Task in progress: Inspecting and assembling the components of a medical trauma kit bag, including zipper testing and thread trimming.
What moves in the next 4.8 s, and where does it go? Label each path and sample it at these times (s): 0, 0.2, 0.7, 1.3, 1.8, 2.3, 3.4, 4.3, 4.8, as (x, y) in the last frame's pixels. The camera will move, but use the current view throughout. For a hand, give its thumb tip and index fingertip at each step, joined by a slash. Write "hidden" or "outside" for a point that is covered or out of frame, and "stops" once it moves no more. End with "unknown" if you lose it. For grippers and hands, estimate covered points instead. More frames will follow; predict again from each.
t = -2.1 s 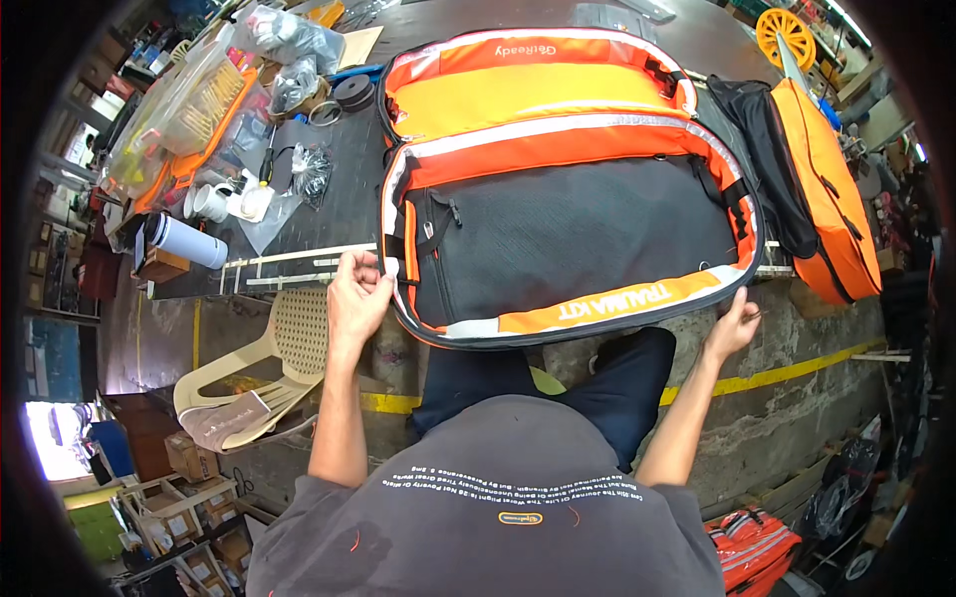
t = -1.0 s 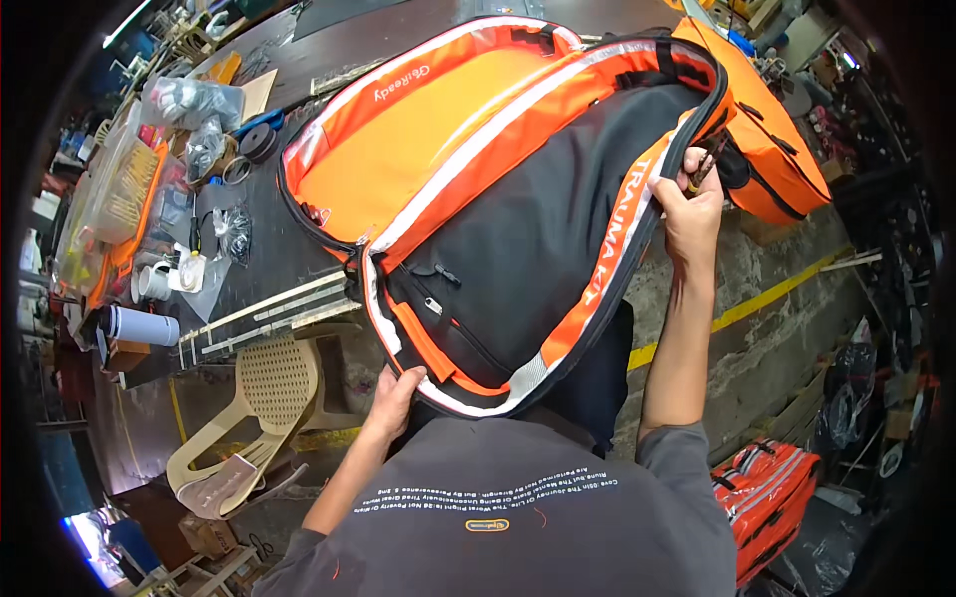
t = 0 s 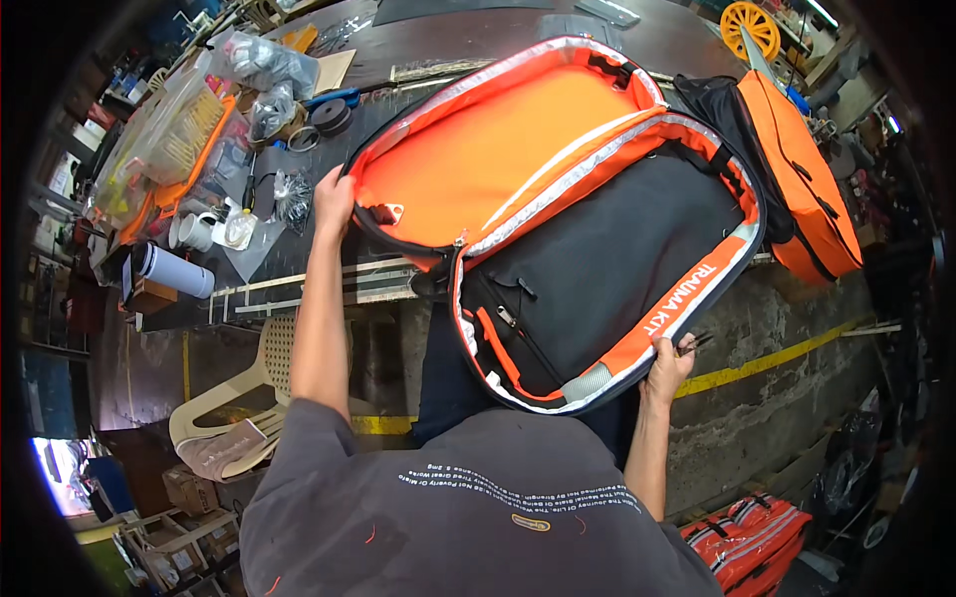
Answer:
orange and black trauma kit bag: (556, 216) (519, 214) (525, 219) (549, 216) (546, 207) (558, 214) (561, 215) (555, 215) (566, 215)
small thread snips: (692, 345) (697, 343) (710, 337) (726, 329) (686, 328) hidden (690, 359) (703, 355) (708, 346)
left hand: (324, 185)/(323, 172) (292, 255)/(284, 239) (315, 306)/(306, 297) (526, 220)/(541, 209) (545, 246)/(528, 256) (597, 304)/(590, 294) (660, 327)/(665, 328) (648, 352)/(651, 345) (662, 322)/(661, 316)
right hand: (652, 328)/(672, 332) (676, 312)/(697, 322) (672, 300)/(693, 330) (699, 308)/(714, 324) (661, 308)/(676, 318) (691, 319)/(691, 356) (659, 346)/(674, 359) (676, 341)/(688, 354) (681, 330)/(693, 345)

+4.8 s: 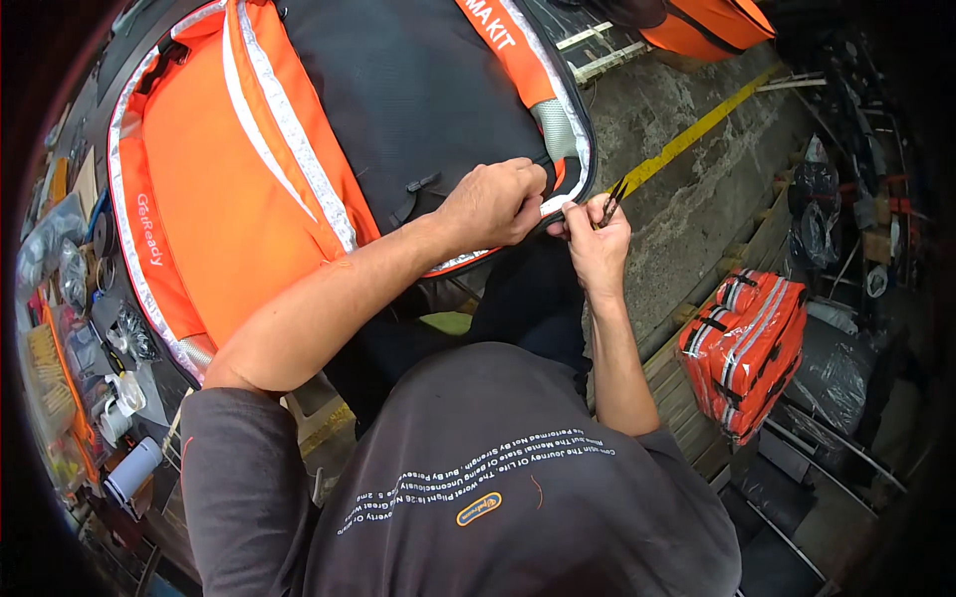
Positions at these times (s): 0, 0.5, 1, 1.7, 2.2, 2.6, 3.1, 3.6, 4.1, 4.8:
small thread snips: (609, 206) (615, 202) (612, 200) (606, 225) (590, 242) (581, 225) (585, 223) (587, 222) (589, 220) hidden
left hand: (532, 205)/(526, 200) (532, 217)/(551, 204) (540, 209)/(549, 198) (549, 247)/(544, 219) (554, 258)/(550, 226) stops
right hand: (565, 199)/(587, 211) (567, 199)/(590, 207) (568, 198)/(591, 208) (593, 227)/(617, 220) (574, 238)/(595, 235) (581, 228)/(597, 220) (584, 230)/(598, 219) (583, 219)/(596, 203) (593, 228)/(604, 215) (589, 225)/(599, 210)

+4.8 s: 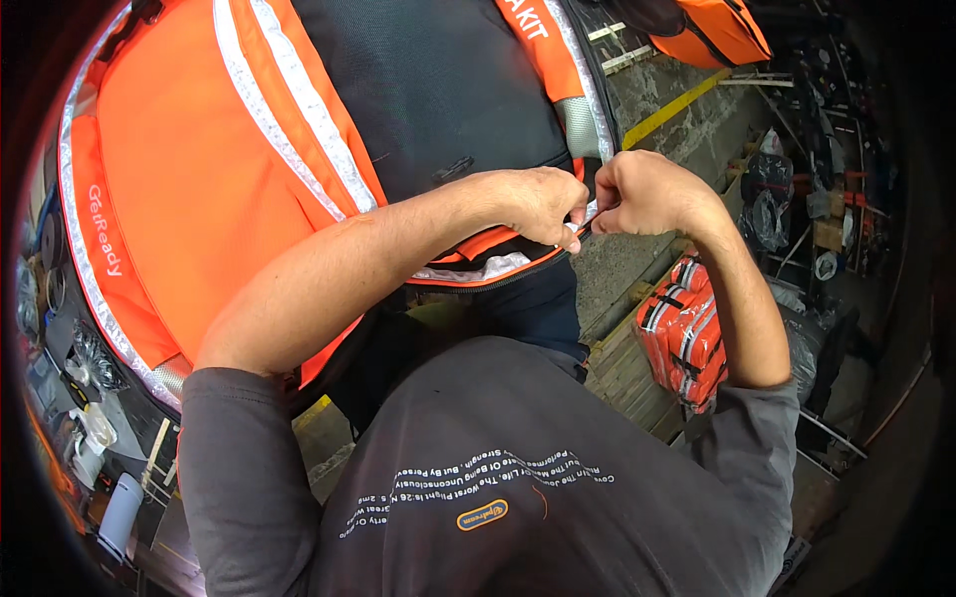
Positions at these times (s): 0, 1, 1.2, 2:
left hand: (572, 254)/(564, 223) (573, 252)/(568, 220) (573, 243)/(569, 217) (553, 222)/(540, 219)
right hand: (606, 225)/(615, 211) (606, 227)/(617, 210) (607, 226)/(620, 208) (565, 228)/(592, 227)

